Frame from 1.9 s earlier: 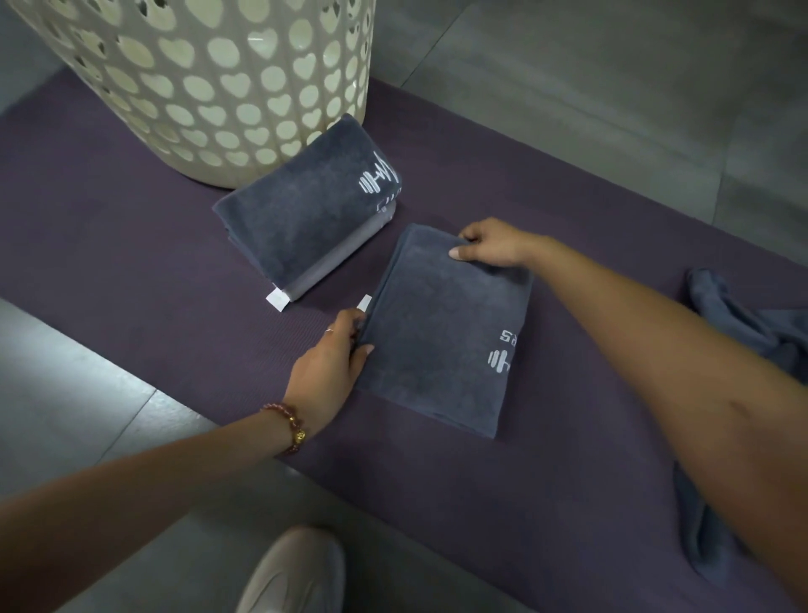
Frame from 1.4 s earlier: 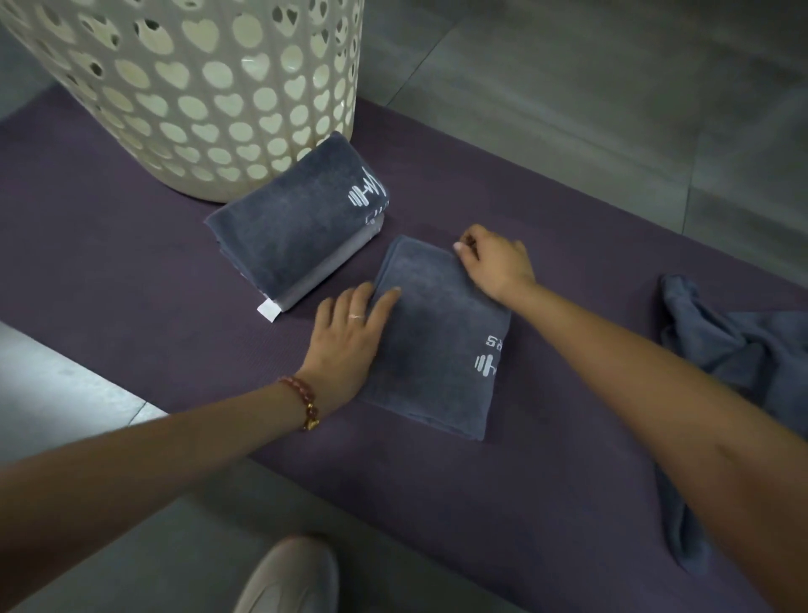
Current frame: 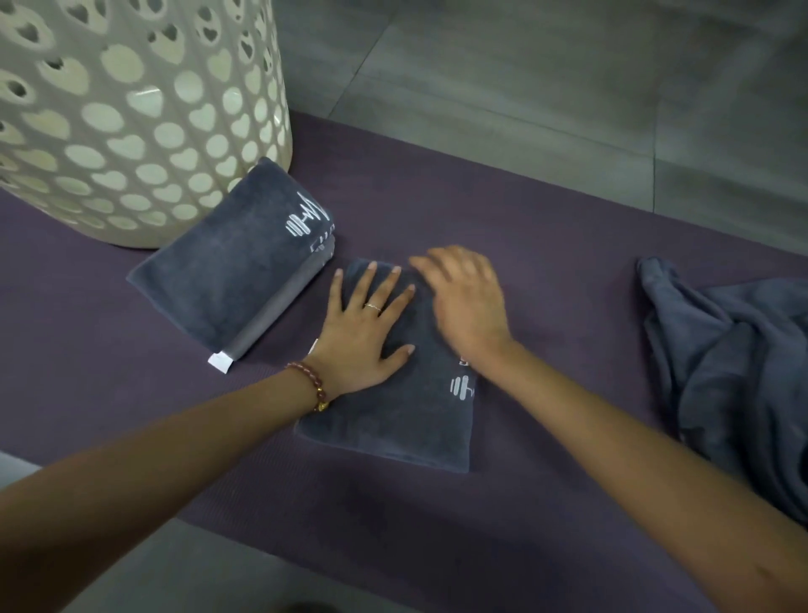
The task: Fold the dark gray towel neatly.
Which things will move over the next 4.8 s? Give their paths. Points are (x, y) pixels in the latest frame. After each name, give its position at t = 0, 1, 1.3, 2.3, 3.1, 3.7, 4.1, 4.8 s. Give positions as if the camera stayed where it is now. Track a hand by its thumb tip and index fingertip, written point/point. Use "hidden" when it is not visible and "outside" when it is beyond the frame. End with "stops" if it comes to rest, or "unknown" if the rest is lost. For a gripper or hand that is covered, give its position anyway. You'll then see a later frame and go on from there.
folded dark gray towel: (394, 367) (400, 366) (400, 367) (423, 384) (437, 385) (432, 355) (438, 363) (436, 349)
left hand: (410, 345)/(404, 290) (331, 436)/(359, 385) (286, 408)/(352, 361) (320, 422)/(386, 388) (386, 396)/(370, 401) (382, 328)/(368, 315) (407, 341)/(400, 332) (396, 307)/(386, 312)
right hand: (438, 289)/(418, 261) (442, 453)/(446, 399) (501, 428)/(462, 387) (500, 458)/(482, 415) (499, 422)/(487, 409) (504, 348)/(513, 312) (504, 349)/(512, 345) (504, 325)/(512, 329)

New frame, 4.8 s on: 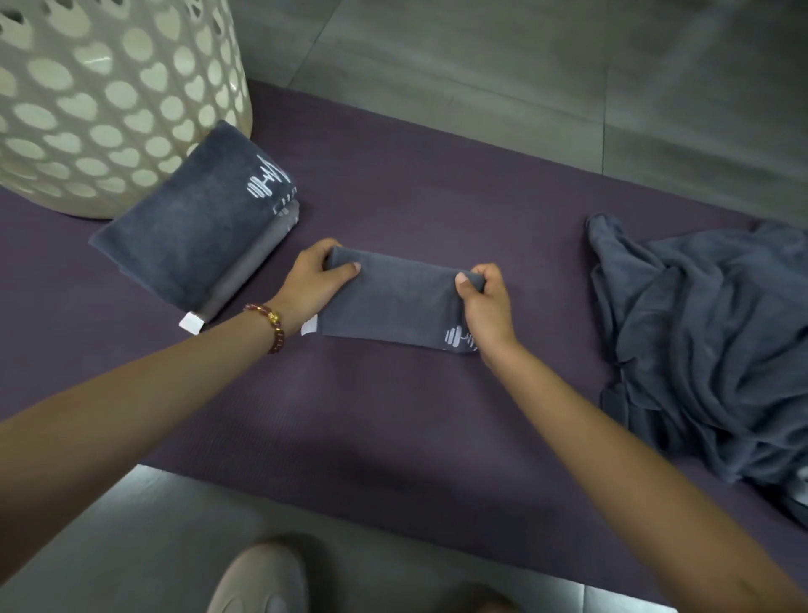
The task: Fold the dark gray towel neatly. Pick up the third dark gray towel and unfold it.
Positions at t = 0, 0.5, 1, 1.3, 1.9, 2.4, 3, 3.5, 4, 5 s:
folded dark gray towel: (398, 301) (396, 294) (410, 281) (407, 279) (385, 280) (385, 301) (250, 296) (253, 284) (253, 276) (243, 317)
dark gray towel with white logo: (707, 344) (707, 344) (707, 344) (707, 344) (707, 344) (707, 344) (707, 344) (707, 344) (707, 344) (741, 349)
left hand: (358, 263)/(348, 267) (354, 252)/(352, 224) (418, 306)/(430, 270) (413, 296)/(424, 265) (353, 293)/(342, 247) (350, 291)/(317, 292) (237, 350)/(193, 352) (316, 335)/(286, 279) (319, 330)/(284, 271) (541, 332)/(536, 316)
right hand: (461, 277)/(468, 280) (460, 263)/(470, 265) (460, 270)/(467, 273) (418, 285)/(422, 261) (418, 300)/(434, 258) (443, 307)/(439, 314) (319, 245)/(332, 220) (313, 224)/(321, 208) (300, 222)/(317, 211) (652, 364)/(705, 312)

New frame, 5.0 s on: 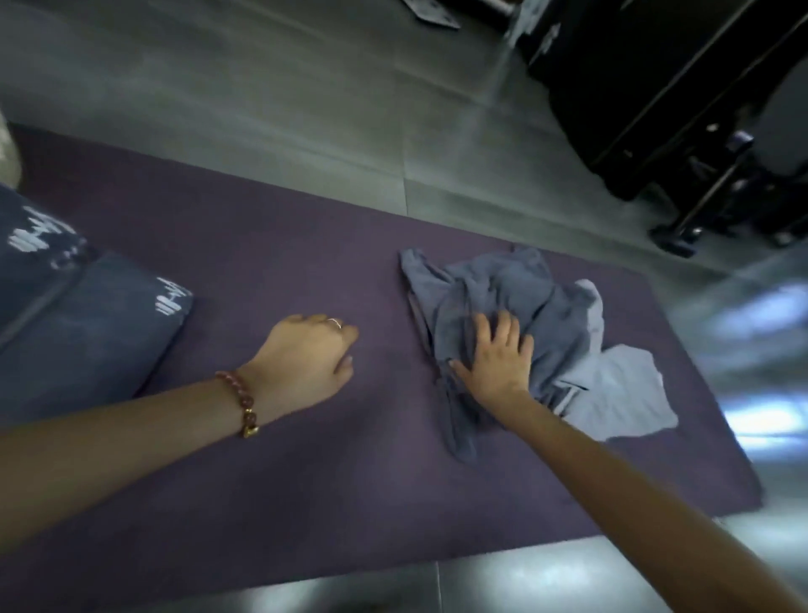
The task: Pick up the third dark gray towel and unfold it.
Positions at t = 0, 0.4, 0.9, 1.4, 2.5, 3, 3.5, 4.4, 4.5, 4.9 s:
dark gray towel with white logo: (499, 331) (530, 319) (300, 294) (276, 341) (256, 362) (228, 356) (248, 268) hidden hidden hidden
left hand: (356, 344)/(354, 333) (401, 316)/(408, 263) (226, 178)/(238, 177) (288, 393)/(288, 333) (264, 324)/(255, 274) (224, 344)/(225, 272) (191, 70)/(197, 111) unknown
right hand: (456, 357)/(480, 310) (488, 197)/(492, 189) (323, 235)/(339, 181) (314, 349)/(309, 340) (365, 434)/(369, 406) (372, 299)/(358, 299) (407, 148)/(411, 141) unknown

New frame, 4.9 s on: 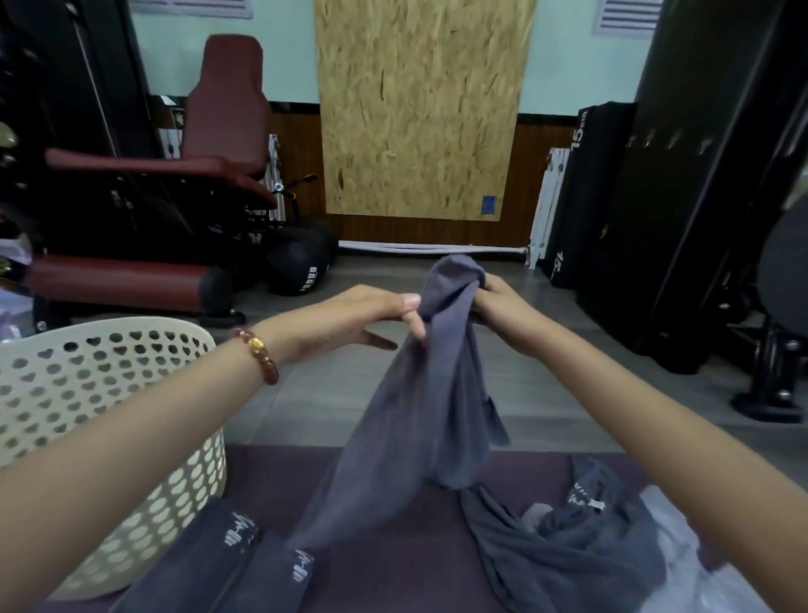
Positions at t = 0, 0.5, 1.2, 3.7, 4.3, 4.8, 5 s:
dark gray towel with white logo: (423, 398) (428, 434) (374, 386) (401, 445) (398, 283) (391, 415) (389, 457)
left hand: (423, 305)/(425, 329) (417, 256)/(420, 276) (325, 195)/(339, 203) (320, 345)/(325, 340) (291, 170)/(309, 154) unknown
right hand: (453, 291)/(442, 285) (427, 299)/(432, 283) (455, 463)/(447, 432) (511, 362)/(505, 369) (509, 185)/(492, 188) unknown

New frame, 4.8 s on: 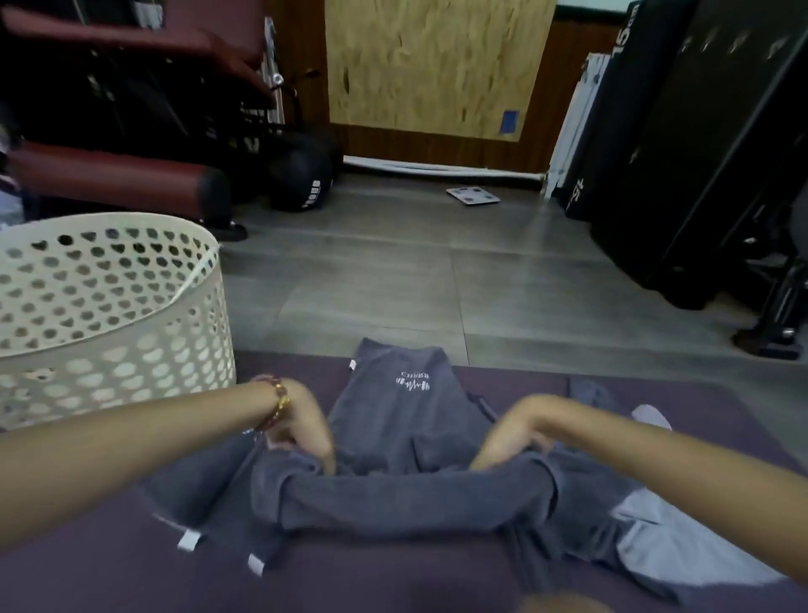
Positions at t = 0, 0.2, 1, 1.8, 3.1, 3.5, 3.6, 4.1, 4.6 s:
dark gray towel with white logo: (406, 315) (400, 358) (385, 475) (394, 454) (403, 516) (393, 515) (397, 508) (382, 495) (382, 491)
pile of dark and light gray towels: (625, 499) (625, 499) (625, 499) (625, 499) (648, 495) (617, 497) stops

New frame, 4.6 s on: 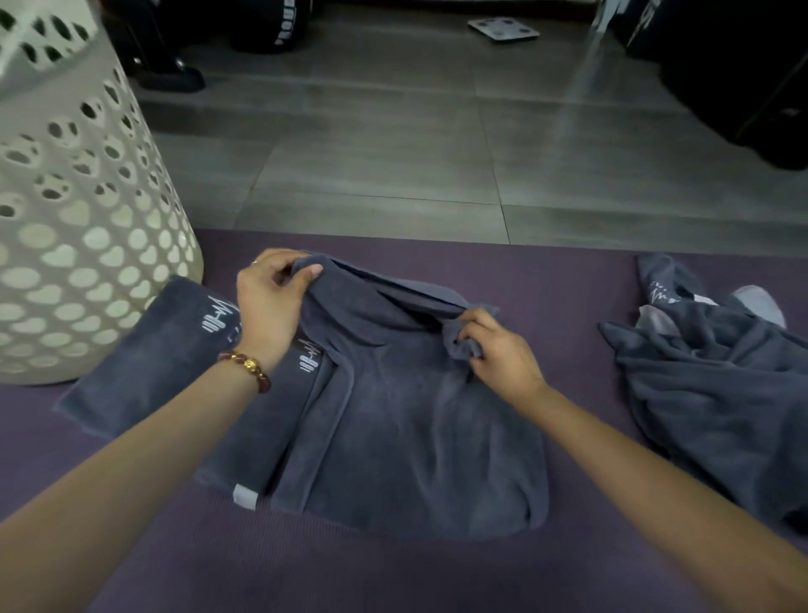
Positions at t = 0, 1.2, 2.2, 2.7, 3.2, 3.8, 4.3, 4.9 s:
dark gray towel with white logo: (410, 404) (412, 435) (411, 436) (407, 436) (443, 349) outside outside (571, 13)
left hand: (315, 267)/(314, 260) (328, 430)/(333, 425) (294, 366)/(287, 363) (290, 360)/(289, 355) (247, 116)/(251, 102) unknown
right hand: (470, 339)/(468, 345) (498, 395)/(463, 370) (516, 493)/(505, 478) (540, 472)/(535, 480) (693, 197)/(662, 178) unknown

